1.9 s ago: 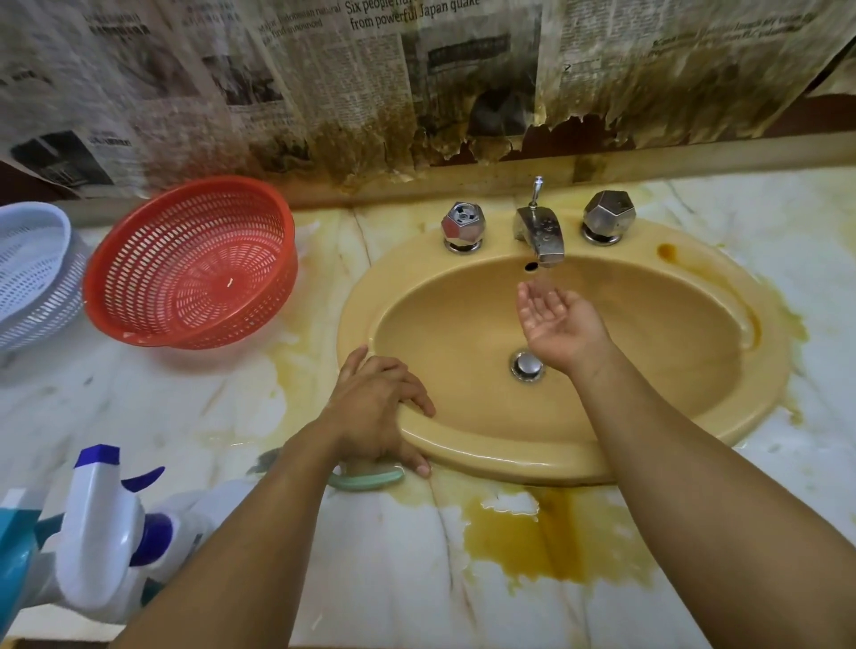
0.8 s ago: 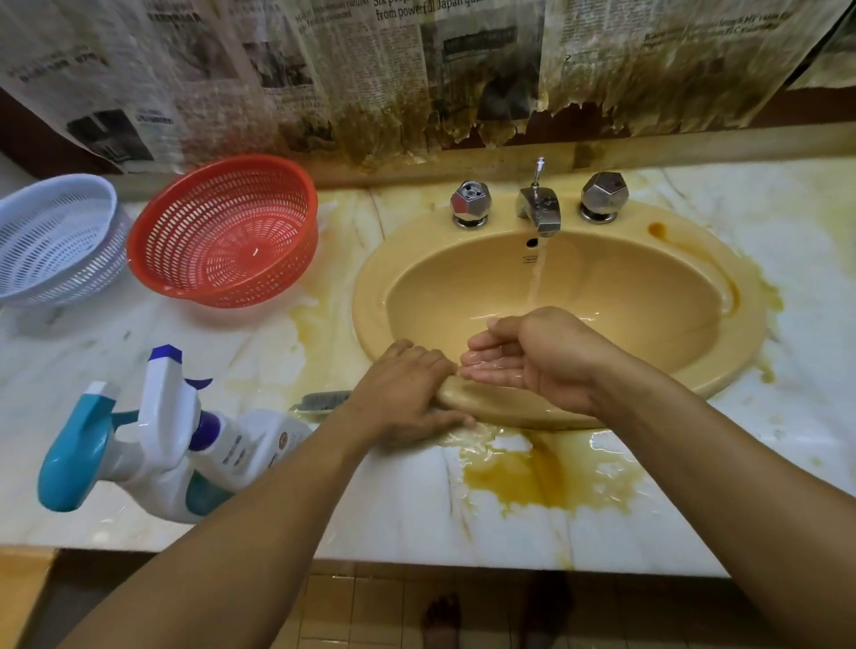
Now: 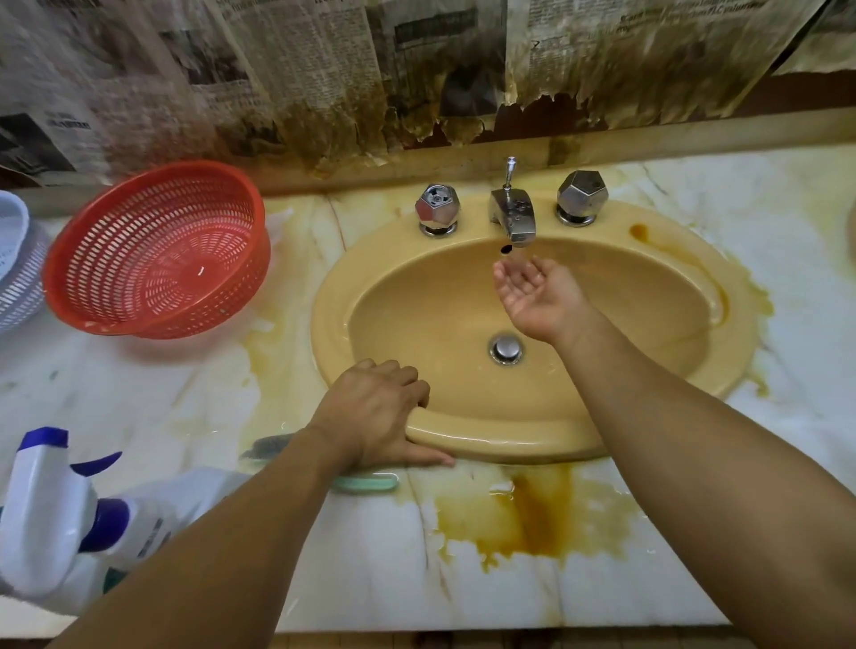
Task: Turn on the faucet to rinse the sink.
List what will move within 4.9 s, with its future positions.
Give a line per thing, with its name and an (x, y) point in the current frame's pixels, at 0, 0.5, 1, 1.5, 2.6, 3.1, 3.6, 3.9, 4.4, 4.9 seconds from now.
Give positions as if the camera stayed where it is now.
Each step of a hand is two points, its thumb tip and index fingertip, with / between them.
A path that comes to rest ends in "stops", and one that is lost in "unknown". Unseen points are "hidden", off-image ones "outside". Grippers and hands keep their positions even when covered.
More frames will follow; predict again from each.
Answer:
left hand: (452, 458)/(418, 402) (453, 457)/(417, 402) (611, 468)/(563, 425) (584, 348)/(581, 375) (619, 298)/(655, 312) (449, 339)/(469, 336) (474, 307)/(497, 315) (502, 264)/(528, 262) (651, 263)/(683, 273) (499, 277)/(520, 273)
right hand: (528, 257)/(507, 259) (515, 275)/(492, 277) (600, 390)/(574, 408) (789, 420)/(763, 400) (605, 399)/(694, 392) (592, 412)/(681, 400) (702, 350)/(774, 297) (706, 343)/(785, 295) (689, 306)/(731, 253) (675, 299)/(706, 239)

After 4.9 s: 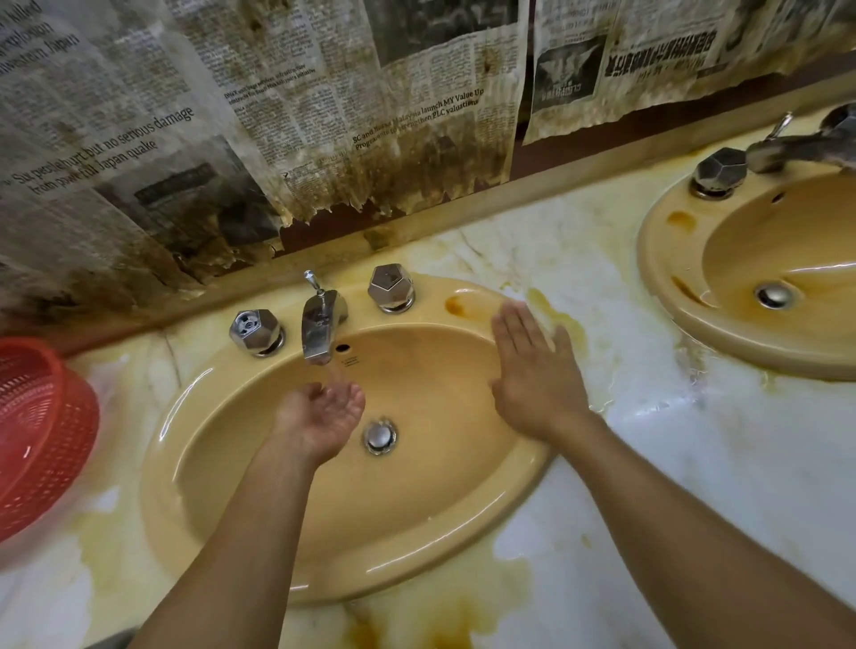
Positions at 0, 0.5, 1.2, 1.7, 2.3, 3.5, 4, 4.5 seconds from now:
faceted chrome faucet knob: (391, 286) (391, 286) (391, 286) (391, 286) (391, 286) (370, 296) (380, 291) (383, 288)
left hand: (327, 387)/(345, 378) (364, 372)/(384, 354) (340, 381)/(357, 366) (378, 338)/(400, 320) (329, 431)/(356, 422) (271, 539)/(278, 551) (265, 537)/(273, 552) (263, 536)/(274, 540)
right hand: (493, 369)/(504, 306) (499, 354)/(526, 297) (428, 297)/(432, 264) (500, 345)/(508, 305) (390, 331)/(410, 265) (389, 346)/(350, 302) (404, 293)/(363, 303) (363, 301)/(378, 280)

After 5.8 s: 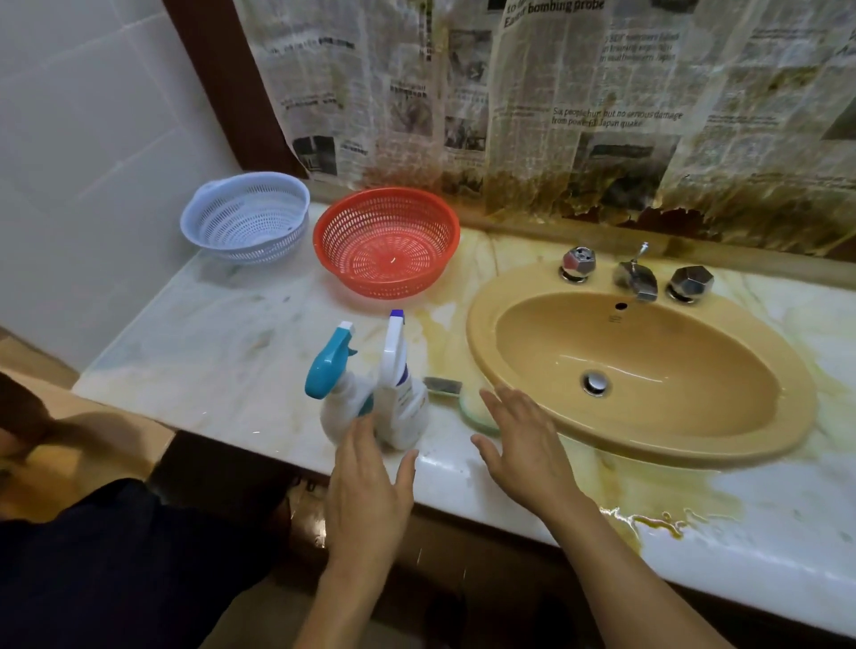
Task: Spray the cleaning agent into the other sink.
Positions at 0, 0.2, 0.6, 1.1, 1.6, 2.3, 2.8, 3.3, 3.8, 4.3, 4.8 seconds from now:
white spray bottle with dark blue nozzle: (400, 391) (400, 391) (424, 380) (661, 467) outside outside outside outside outside outside outside
green-handled scrub brush: (461, 400) (461, 400) (495, 398) (753, 490) outside outside outside outside stops
left hand: (416, 452)/(377, 411) (420, 425)/(372, 381) (440, 408)/(413, 379) (665, 514)/(646, 455) outside outside outside outside outside outside outside
right hand: (475, 433)/(485, 387) (480, 444)/(483, 430) (525, 432)/(522, 426) (795, 564)/(789, 544) outside outside outside outside outside outside outside

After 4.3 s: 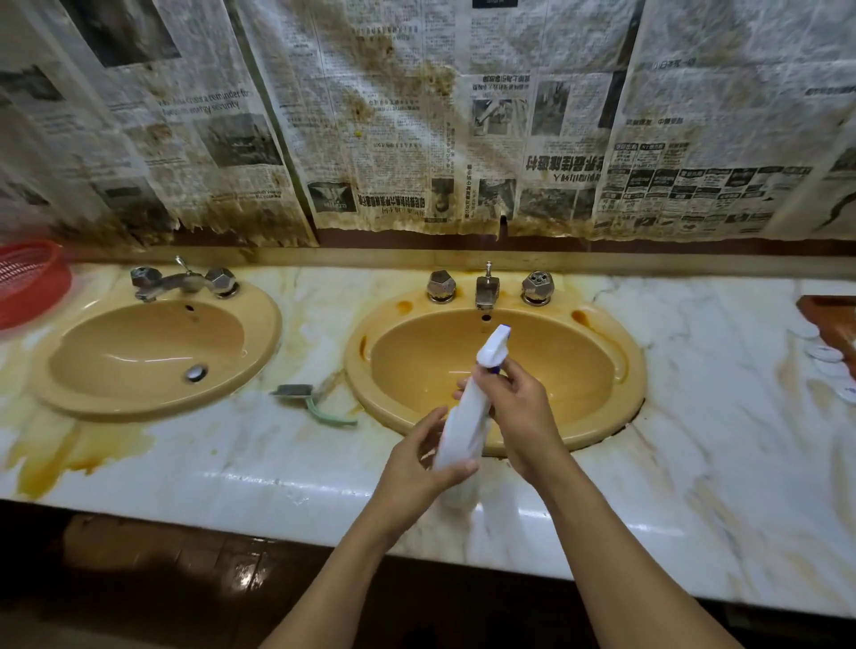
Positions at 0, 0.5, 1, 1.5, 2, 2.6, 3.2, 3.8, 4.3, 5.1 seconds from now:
white spray bottle with dark blue nozzle: (468, 415) (463, 455) (459, 446) (439, 449) (501, 448) (557, 431) (546, 432) (609, 384) (600, 395) (651, 380)
left hand: (479, 462)/(457, 409) (473, 498)/(462, 451) (463, 492)/(452, 446) (438, 495)/(435, 447) (503, 491)/(485, 448) (452, 468)/(363, 426) stops
right hand: (475, 368)/(474, 363) (470, 395)/(465, 408) (467, 392)/(463, 397) (453, 388)/(450, 399) (473, 377)/(477, 388) (489, 408)/(503, 404) (472, 409)/(484, 400) (548, 408)/(555, 409) (563, 415)/(582, 411) (613, 377)/(627, 385)

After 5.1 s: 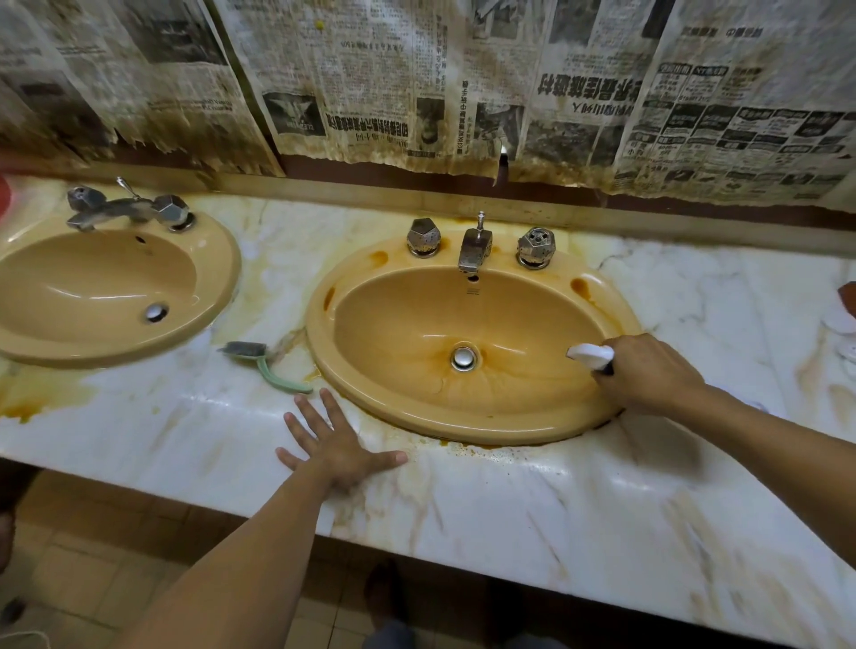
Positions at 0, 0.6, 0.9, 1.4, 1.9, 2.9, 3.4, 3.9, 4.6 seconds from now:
white spray bottle with dark blue nozzle: (649, 379) (671, 436) (648, 437) (631, 434) (612, 432) (541, 362) (585, 355) (574, 351) (514, 348)
left hand: (414, 455)/(321, 392) (414, 455)/(322, 392) (414, 455)/(322, 392) (414, 455)/(322, 392) (414, 455)/(321, 391) (414, 453)/(319, 387) (414, 453)/(319, 387) (412, 453)/(318, 389) (357, 436)/(303, 384)
right hand: (605, 368)/(619, 381) (612, 397)/(612, 395) (582, 395)/(598, 398) (565, 399)/(593, 392) (537, 395)/(546, 397) (507, 274)/(513, 295) (584, 274)/(580, 295) (573, 274)/(569, 295) (486, 264)/(492, 278)

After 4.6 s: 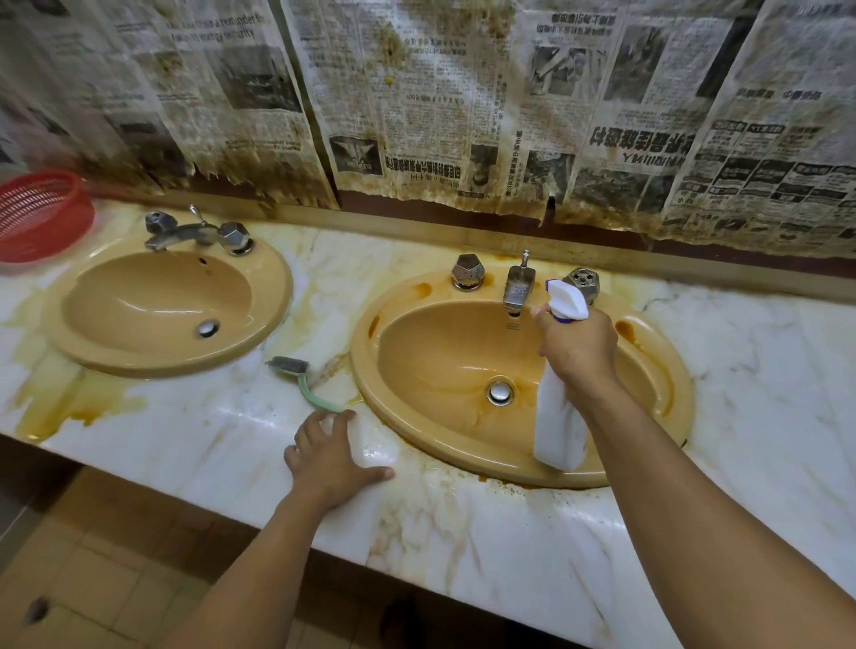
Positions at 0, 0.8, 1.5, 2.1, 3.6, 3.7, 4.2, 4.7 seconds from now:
white spray bottle with dark blue nozzle: (562, 388) (500, 377) (475, 405) (440, 450) (485, 606) (504, 621) outside outside
left hand: (397, 465)/(346, 408) (384, 465)/(337, 405) (382, 468)/(337, 405) (372, 487)/(335, 409) (402, 533)/(374, 462) (408, 534)/(386, 469) (485, 615)/(471, 512) (484, 612)/(474, 512)
right hand: (537, 304)/(542, 318) (486, 296)/(491, 313) (427, 327)/(436, 353) (400, 370)/(410, 380) (450, 485)/(452, 511) (479, 503)/(466, 495) (565, 552)/(559, 578) (656, 571)/(642, 584)

